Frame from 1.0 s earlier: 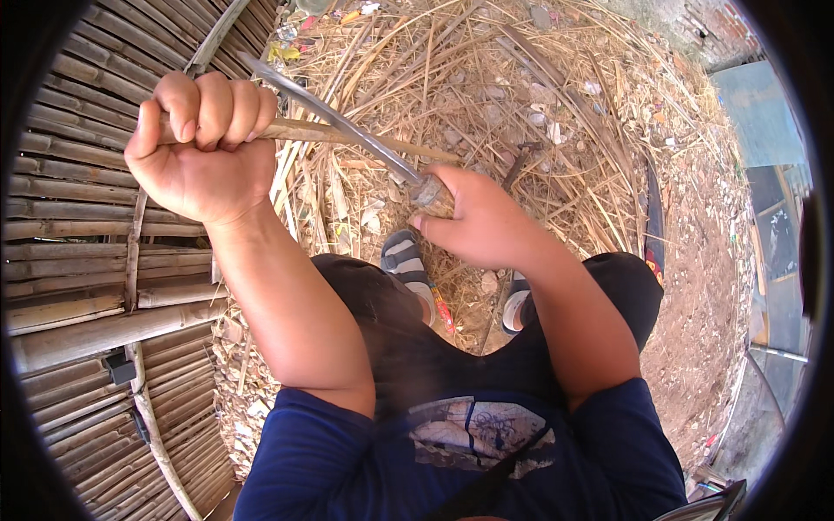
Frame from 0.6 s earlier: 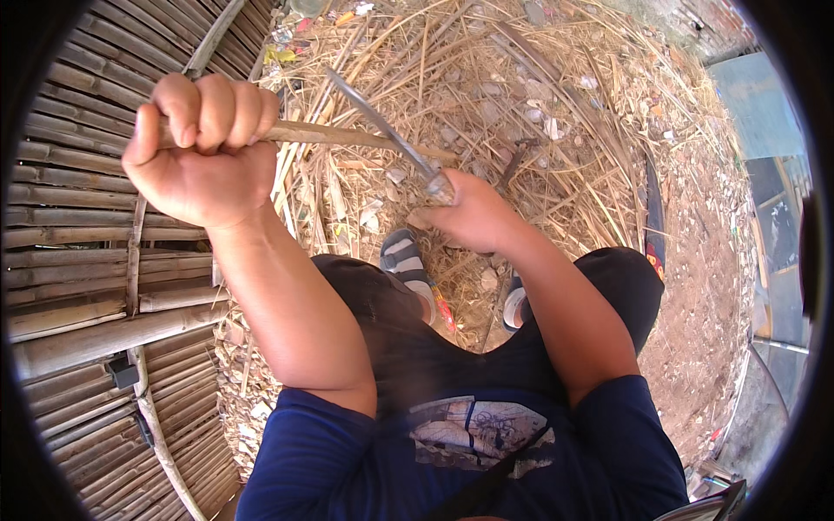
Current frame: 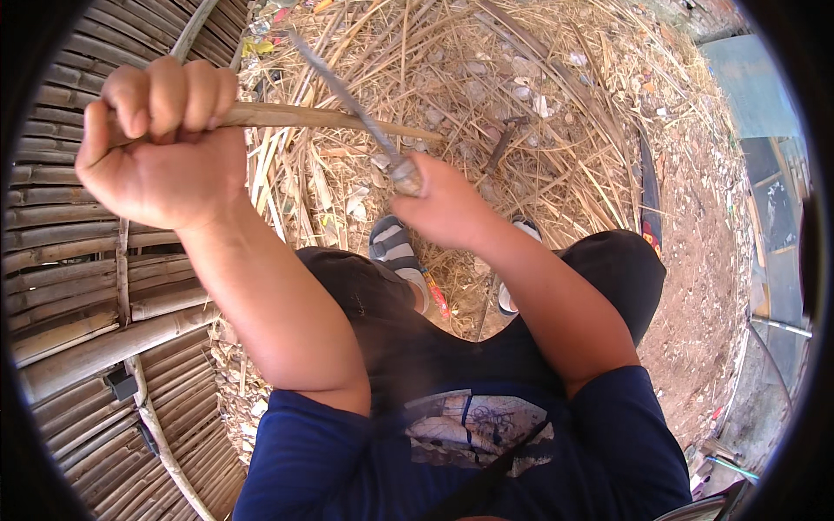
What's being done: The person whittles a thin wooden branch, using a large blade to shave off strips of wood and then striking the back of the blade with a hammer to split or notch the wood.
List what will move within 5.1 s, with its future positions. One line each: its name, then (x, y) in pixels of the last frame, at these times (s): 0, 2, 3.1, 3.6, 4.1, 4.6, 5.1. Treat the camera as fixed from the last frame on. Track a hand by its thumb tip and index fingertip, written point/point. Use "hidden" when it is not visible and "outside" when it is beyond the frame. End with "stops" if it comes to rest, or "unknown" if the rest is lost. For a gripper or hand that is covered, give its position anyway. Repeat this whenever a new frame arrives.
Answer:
machete with wooden handle: (362, 115) (518, 12) (392, 24) (482, 1) (427, 19) outside (599, 31)
thin wooden stick: (310, 117) (492, 109) (396, 132) (475, 107) (423, 120) (488, 126) (545, 93)
right hand: (399, 202)/(405, 180) (483, 133)/(490, 118) (404, 158)/(426, 127) (465, 144)/(479, 122) (433, 155)/(450, 125) (459, 146)/(473, 121) (636, 254)/(597, 209)

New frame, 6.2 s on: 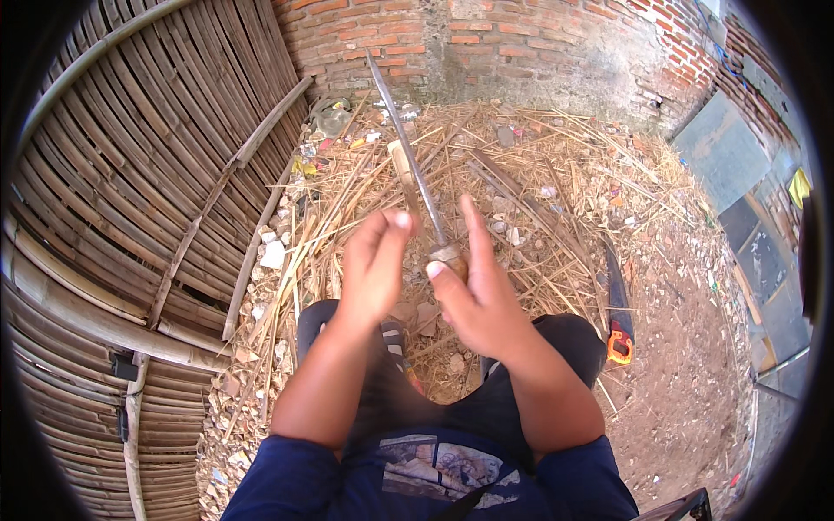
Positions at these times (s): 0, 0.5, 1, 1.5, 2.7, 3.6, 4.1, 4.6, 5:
machete with wooden handle: (420, 180) (370, 183) (367, 200) (364, 199) (260, 165) (299, 169) (349, 158) (363, 179) (360, 171)
hammer with dark handle: (495, 276) (495, 276) (495, 276) (495, 276) (475, 265) (520, 267) (580, 192) (563, 170) (574, 39)
left hand: (403, 219)/(406, 212) (387, 227)/(405, 244) (354, 263)/(374, 268) (346, 272)/(358, 277) (251, 243)/(267, 256) (283, 226)/(297, 238) (330, 216)/(333, 240) (341, 239)/(337, 261) (339, 232)/(335, 261)
right hand: (435, 268)/(466, 212) (431, 247)/(446, 192) (392, 204)/(404, 180) (390, 204)/(402, 188) (462, 284)/(463, 280) (529, 278)/(528, 283) (592, 233)/(604, 206) (584, 209)/(593, 206) (602, 136)/(611, 85)

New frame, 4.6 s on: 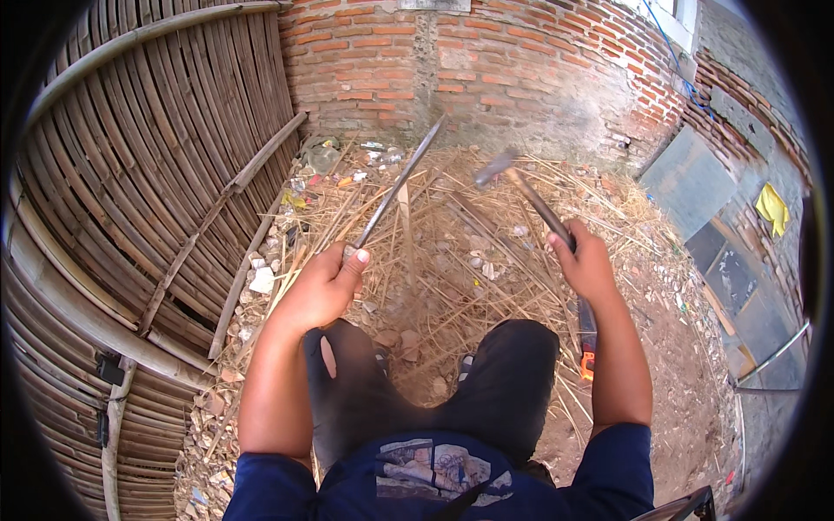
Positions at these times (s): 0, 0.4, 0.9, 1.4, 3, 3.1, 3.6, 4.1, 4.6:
machete with wooden handle: (384, 204) (383, 198) (376, 199) (381, 205) (393, 276) (390, 281) (342, 303) (311, 267) (331, 241)
thin wooden stick: (407, 228) (407, 228) (407, 228) (407, 228) (407, 228) (407, 228) (440, 388) (420, 270) (410, 235)
hammer with dark handle: (538, 204) (551, 108) (514, 109) (502, 115) (539, 238) (541, 252) (467, 391) (467, 223) (454, 174)
left hand: (365, 251)/(355, 272) (364, 244)/(355, 271) (355, 241)/(360, 267) (362, 247)/(363, 272) (385, 322)/(365, 313) (381, 326)/(361, 318) (336, 354)/(323, 341) (309, 337)/(293, 324) (322, 318)/(304, 304)
right hand: (555, 235)/(563, 233) (566, 175)/(574, 139) (540, 175)/(547, 128) (529, 180)/(531, 137) (537, 293)/(546, 287) (536, 307)/(546, 303) (466, 442)/(469, 422) (426, 276)/(438, 274) (416, 206)/(434, 205)

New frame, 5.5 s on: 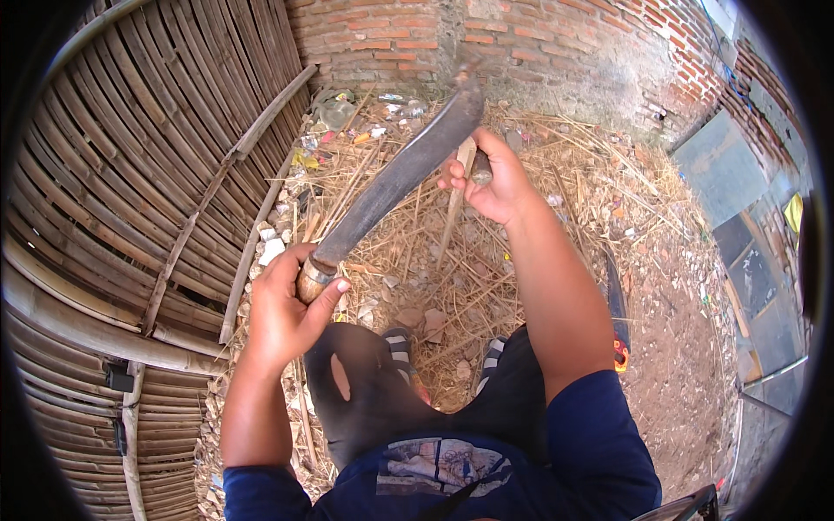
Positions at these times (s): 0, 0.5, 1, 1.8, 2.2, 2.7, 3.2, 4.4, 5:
machete with wooden handle: (375, 198) (380, 188) (389, 191) (383, 178) (383, 181) (389, 178) (390, 182) (393, 190) (411, 209)
hammer with dark handle: (472, 124) (428, 119) (468, 117) (464, 161) (463, 172) (493, 176) (473, 166) (624, 109) (603, 110)
left hand: (341, 283)/(318, 255) (334, 253)/(309, 218) (344, 252)/(325, 220) (346, 246)/(320, 214) (340, 245)/(318, 213) (346, 246)/(324, 211) (344, 251)/(316, 220) (365, 276)/(337, 243) (384, 285)/(356, 268)
right hand: (464, 131)/(452, 144) (441, 134)/(426, 159) (456, 153)/(441, 156) (451, 149)/(440, 159) (449, 152)/(438, 157) (475, 205)/(478, 188) (455, 200)/(450, 194) (634, 197)/(633, 149) (610, 210)/(604, 151)

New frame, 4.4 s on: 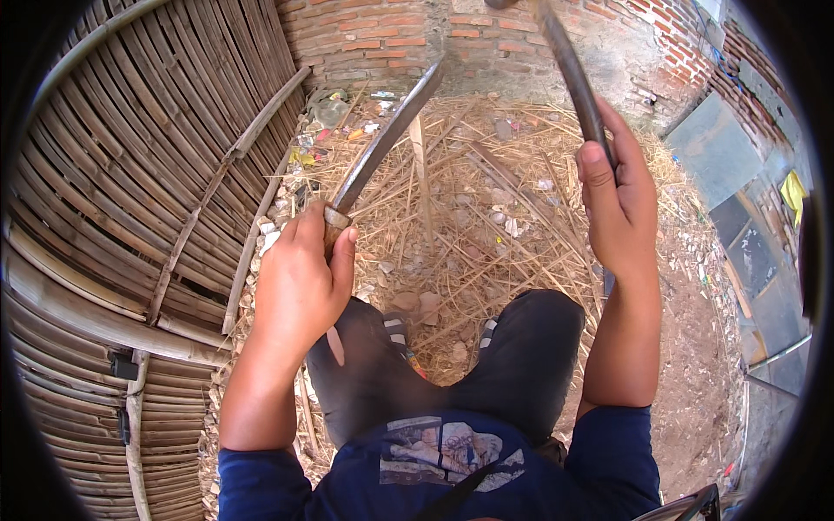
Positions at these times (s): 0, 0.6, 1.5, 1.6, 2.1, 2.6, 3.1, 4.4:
machete with wooden handle: (371, 156) (386, 170) (391, 171) (389, 172) (393, 178) (389, 179) (384, 186) (378, 182)
hammer with dark handle: (569, 68) (543, 68) (556, 79) (539, 89) (545, 90) (512, 124) (513, 136) (490, 174)
left hand: (348, 231)/(325, 205) (365, 238)/(340, 225) (370, 245)/(341, 217) (372, 245)/(342, 218) (374, 248)/(345, 220) (366, 254)/(338, 241) (362, 255)/(332, 264) (361, 248)/(331, 254)
right hand: (586, 143)/(586, 105) (559, 152)/(552, 105) (568, 147)/(569, 95) (548, 167)/(550, 118) (566, 162)/(562, 115) (552, 184)/(546, 143) (559, 172)/(557, 125) (521, 206)/(520, 170)

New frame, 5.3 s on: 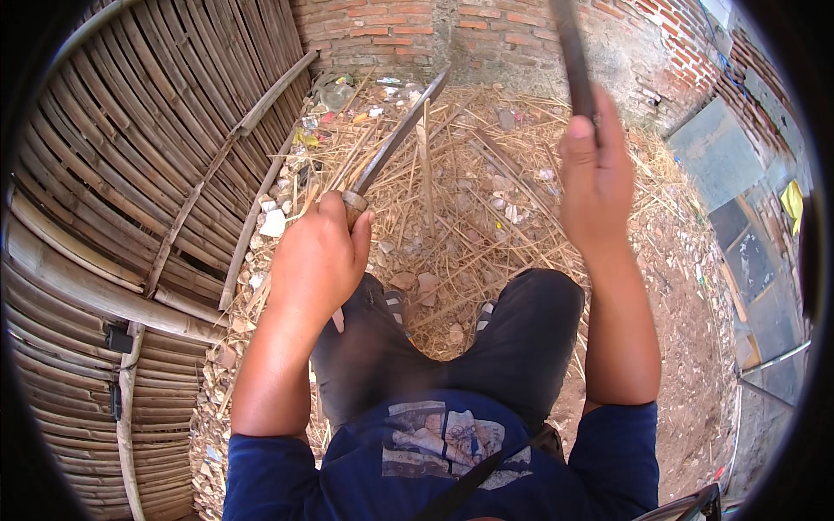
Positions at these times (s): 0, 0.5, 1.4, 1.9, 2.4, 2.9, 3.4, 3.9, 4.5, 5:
machete with wooden handle: (386, 151) (397, 153) (383, 166) (384, 163) (383, 161) (382, 163) (369, 164) (385, 166) stops
hammer with dark handle: (573, 55) (538, 69) (588, 54) (496, 110) (494, 114) (492, 120) (527, 115) (462, 140) (466, 124) (502, 112)
left hand: (364, 216)/(336, 220) (372, 219)/(344, 224) (360, 232)/(342, 246) (357, 228)/(338, 244) (360, 228)/(340, 245) (363, 231)/(339, 250) (351, 234)/(331, 250) (360, 237)/(340, 252) stops
right hand: (559, 123)/(557, 93) (557, 132)/(551, 102) (598, 120)/(594, 83) (531, 150)/(529, 125) (522, 158)/(525, 135) (524, 170)/(527, 150) (564, 170)/(560, 148) (492, 181)/(492, 158) (499, 173)/(500, 148) (521, 162)/(528, 136)

